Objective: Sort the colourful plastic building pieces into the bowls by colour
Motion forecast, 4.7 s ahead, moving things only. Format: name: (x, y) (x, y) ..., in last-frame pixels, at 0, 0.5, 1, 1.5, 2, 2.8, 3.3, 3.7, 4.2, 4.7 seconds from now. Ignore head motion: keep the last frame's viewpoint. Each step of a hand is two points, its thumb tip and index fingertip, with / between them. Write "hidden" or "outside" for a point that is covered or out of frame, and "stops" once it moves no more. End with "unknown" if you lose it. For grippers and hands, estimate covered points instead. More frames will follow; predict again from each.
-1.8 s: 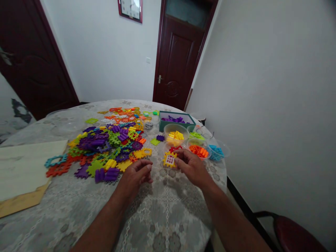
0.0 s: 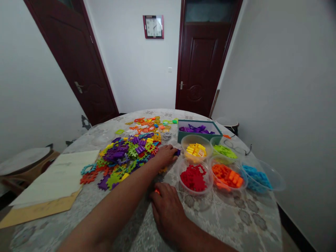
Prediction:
small dark purple piece: (177, 152) (166, 170) (162, 182) (157, 190) (159, 186) (157, 181) hidden hidden hidden (158, 171)
lime green square piece: hidden hidden hidden (152, 201) (157, 196) (150, 194) (130, 186) (134, 189) (141, 189) (146, 180)
solid yellow gear piece: hidden hidden hidden hidden hidden hidden (139, 185) (142, 187) (146, 198) (154, 185)
small orange block: (156, 191) (159, 192) (162, 194) (166, 196) (165, 193) (170, 187) (167, 189) (167, 188) (166, 188) (178, 187)
grey gear piece: hidden hidden hidden (149, 207) (149, 207) (149, 207) (149, 207) (161, 228) (170, 219) (173, 227)
left hand: (177, 157)/(177, 152) (164, 175)/(163, 169) (161, 188)/(158, 183) (160, 213)/(156, 192) (154, 203)/(155, 191) (145, 196)/(155, 183) (146, 190)/(141, 175) (150, 197)/(144, 186) (152, 196)/(149, 184) (160, 187)/(157, 177)
right hand: (155, 204)/(149, 197) (157, 204)/(149, 202) (159, 221)/(152, 219) (167, 198)/(161, 196) (166, 196)/(160, 194) (168, 191)/(164, 182) (166, 194)/(162, 181) (166, 194)/(161, 181) (165, 194)/(161, 181) (177, 192)/(170, 181)

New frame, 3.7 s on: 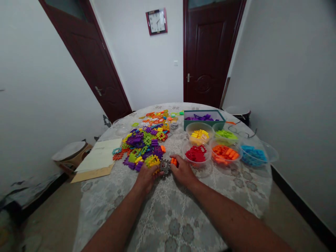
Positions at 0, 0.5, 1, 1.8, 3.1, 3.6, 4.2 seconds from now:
small dark purple piece: hidden hidden (166, 148) (170, 152) stops
lime green square piece: (149, 161) (154, 161) (157, 155) (163, 157) stops
solid yellow gear piece: (155, 162) (159, 168) (164, 159) hidden (167, 164) stops
small orange block: (174, 162) (173, 162) (179, 155) hidden hidden hidden hidden
grey gear piece: (165, 167) (170, 163) (169, 159) (165, 147) (187, 133) (174, 135) (157, 138)
left hand: (161, 166)/(157, 160) (162, 165)/(160, 158) (167, 158)/(166, 153) (171, 164)/(172, 158) (168, 157)/(171, 158) (165, 158)/(171, 158) (163, 158)/(170, 159)
right hand: (173, 165)/(169, 157) (172, 165)/(169, 157) (179, 158)/(173, 151) (177, 161)/(171, 153) (182, 153)/(179, 148) (183, 154)/(179, 150) (179, 157)/(174, 154)

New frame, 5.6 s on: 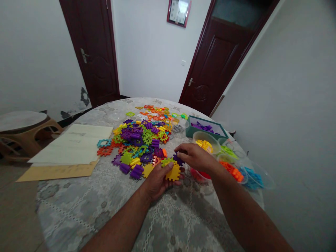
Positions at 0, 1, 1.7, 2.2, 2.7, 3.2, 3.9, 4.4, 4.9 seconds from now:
lime green square piece: (167, 163) (167, 161) (170, 164) (170, 165) (170, 167) (171, 169) (177, 170) hidden hidden
solid yellow gear piece: (173, 172) (174, 167) (185, 160) (211, 137) hidden hidden hidden hidden hidden
yellow open square frame piece: hidden hidden (175, 169) (174, 167) (175, 175) (209, 136) hidden hidden hidden
left hand: (174, 164)/(178, 164) (172, 166)/(177, 161) (178, 167)/(180, 162) (172, 159)/(179, 164) (174, 162)/(179, 172) (168, 157)/(181, 163) (171, 157)/(179, 165) (166, 157)/(173, 158) (130, 154)/(128, 147)
right hand: (179, 154)/(174, 154) (184, 170)/(180, 157) (193, 164)/(187, 154) (215, 141)/(212, 135) (180, 170)/(175, 169) (214, 139)/(214, 134) (186, 168)/(181, 164) (245, 146)/(243, 140) (162, 191)/(165, 171)

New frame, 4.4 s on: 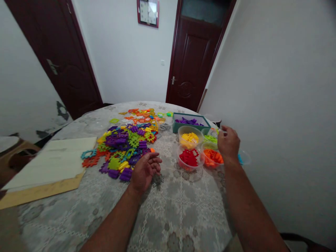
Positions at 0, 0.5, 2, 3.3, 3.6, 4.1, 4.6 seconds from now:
purple three-ribbed block: (126, 175) (126, 175) (150, 180) (152, 185) (155, 204) stops
handful of green, yellow and purple pieces: hidden hidden (142, 174) (152, 168) (154, 167) (153, 164) (151, 164)
left hand: (150, 154)/(158, 155) (114, 158)/(112, 153) (144, 161)/(139, 157) (150, 156)/(149, 157) (160, 161)/(154, 155) (158, 162)/(151, 154) (157, 163)/(150, 150)
right hand: (220, 132)/(219, 127) (153, 186)/(153, 168) (158, 181)/(153, 170) (164, 171)/(158, 163) (163, 171)/(157, 163) (161, 171)/(158, 159) (158, 171)/(154, 159)

